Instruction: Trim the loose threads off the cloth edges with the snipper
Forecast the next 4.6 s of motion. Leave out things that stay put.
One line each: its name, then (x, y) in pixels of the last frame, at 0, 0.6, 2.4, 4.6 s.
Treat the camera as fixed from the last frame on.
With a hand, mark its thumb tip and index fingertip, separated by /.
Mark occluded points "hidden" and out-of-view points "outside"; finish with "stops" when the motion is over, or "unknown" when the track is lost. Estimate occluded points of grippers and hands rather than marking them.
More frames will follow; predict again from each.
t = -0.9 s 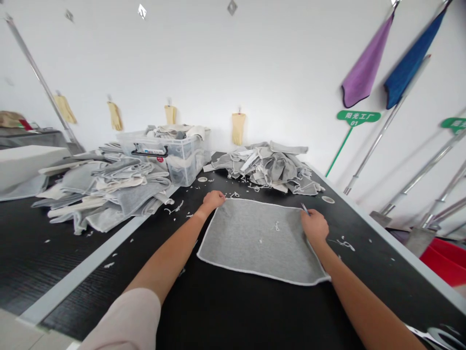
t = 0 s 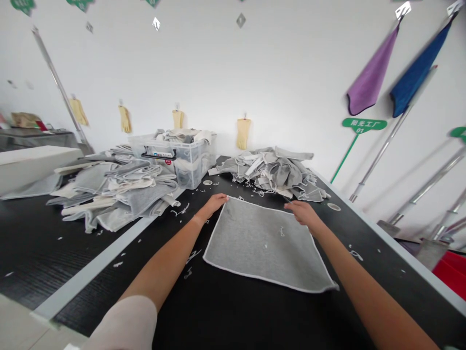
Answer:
small thread snipper: (288, 202) (235, 194) (265, 201) hidden
right hand: (280, 204)/(281, 209) (230, 197)/(230, 197) (261, 200)/(263, 206) unknown

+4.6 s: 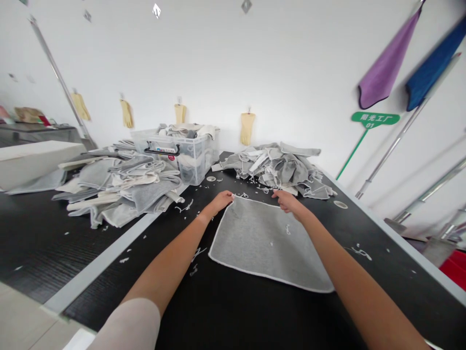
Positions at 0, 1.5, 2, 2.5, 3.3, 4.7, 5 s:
grey cloth with white edging: (265, 242) (279, 241) stops

